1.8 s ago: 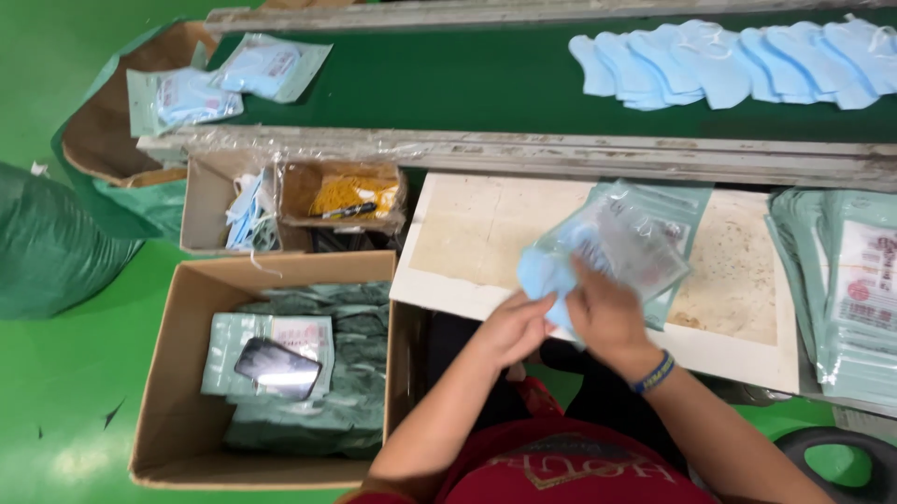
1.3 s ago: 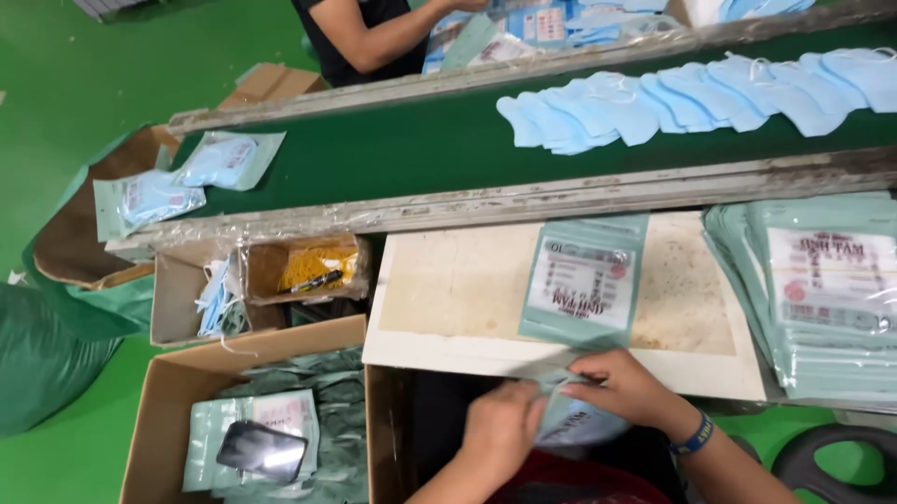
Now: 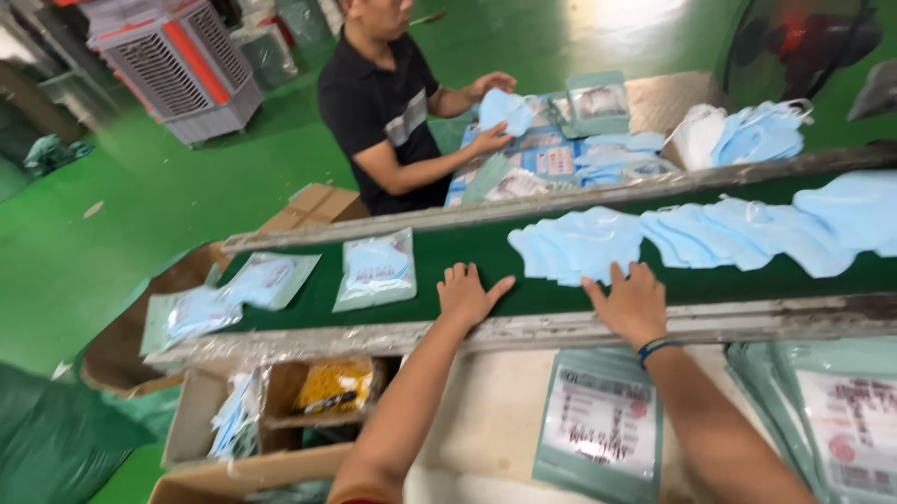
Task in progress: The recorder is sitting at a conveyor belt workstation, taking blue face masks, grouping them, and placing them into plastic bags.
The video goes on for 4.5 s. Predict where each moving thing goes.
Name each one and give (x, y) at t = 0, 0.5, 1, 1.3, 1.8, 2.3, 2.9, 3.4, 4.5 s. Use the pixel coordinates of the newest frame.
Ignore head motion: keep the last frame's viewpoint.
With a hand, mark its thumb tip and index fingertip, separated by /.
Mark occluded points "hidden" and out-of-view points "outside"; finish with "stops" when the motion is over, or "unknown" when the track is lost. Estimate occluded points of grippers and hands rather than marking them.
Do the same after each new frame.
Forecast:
printed plastic mask bag: (600, 420) (600, 420) (600, 420) (600, 420) (600, 420) (600, 420) (595, 404) (588, 453) outside
stack of blue face masks: (575, 245) (592, 253) (476, 412) (465, 430) (486, 439) (512, 470) outside (543, 483) outside
left hand: (513, 282)/(471, 267) (578, 269)/(548, 242) (467, 440)/(443, 385) (474, 465)/(459, 422) (484, 470)/(469, 422) outside/(480, 466) outside (525, 488)/(526, 462) outside
right hand: (583, 282)/(614, 262) (634, 249)/(652, 233) (505, 452)/(485, 390) (478, 471)/(481, 406) (509, 484)/(496, 437) outside/(503, 492) (599, 447)/(594, 430) (584, 450)/(571, 440) outside

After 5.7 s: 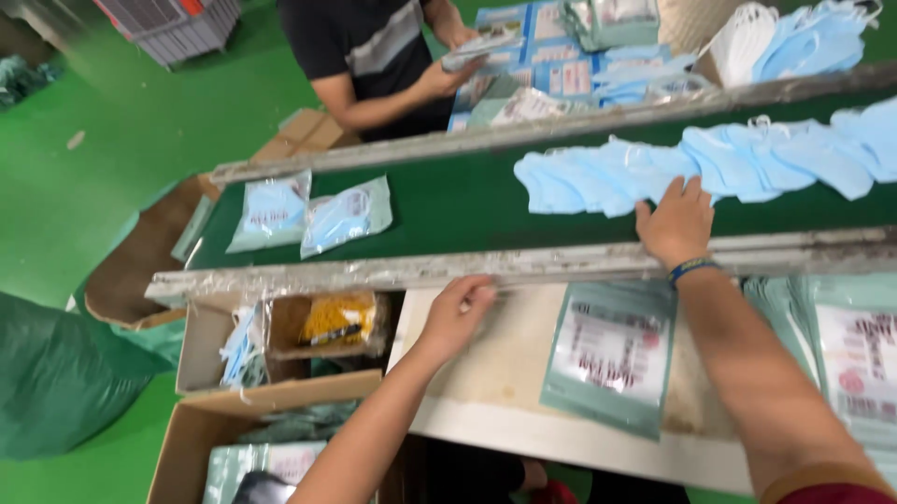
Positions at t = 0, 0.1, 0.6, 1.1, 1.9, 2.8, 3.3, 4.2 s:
stack of blue face masks: (596, 179) (596, 179) (631, 180) (509, 257) (506, 378) (472, 383) (492, 394) (506, 453)
left hand: (487, 292)/(486, 281) (516, 254)/(495, 234) (645, 185)/(587, 173) (501, 275)/(497, 259) (514, 400)/(510, 367) (467, 413)/(452, 365) (484, 406)/(474, 373) (490, 454)/(493, 413)
right hand: (638, 205)/(674, 179) (637, 206)/(678, 182) (637, 223)/(663, 198) (676, 175)/(691, 173) (547, 368)/(530, 321) (511, 397)/(499, 364) (496, 426)/(498, 383) (605, 410)/(600, 394)

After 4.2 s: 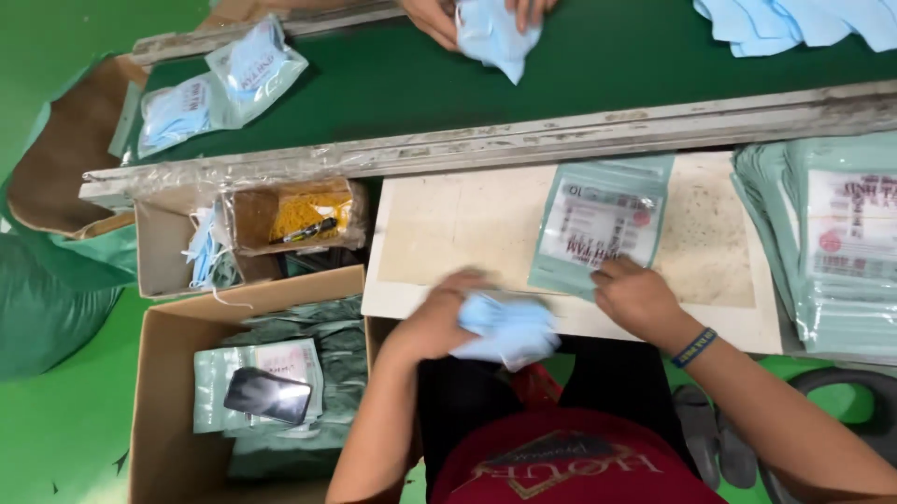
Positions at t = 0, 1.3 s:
printed plastic mask bag: (600, 227) (604, 253)
stack of blue face masks: (506, 329) (534, 305)
left hand: (488, 332)/(490, 296) (533, 292)/(535, 280)
right hand: (600, 289)/(595, 275) (549, 299)/(547, 257)

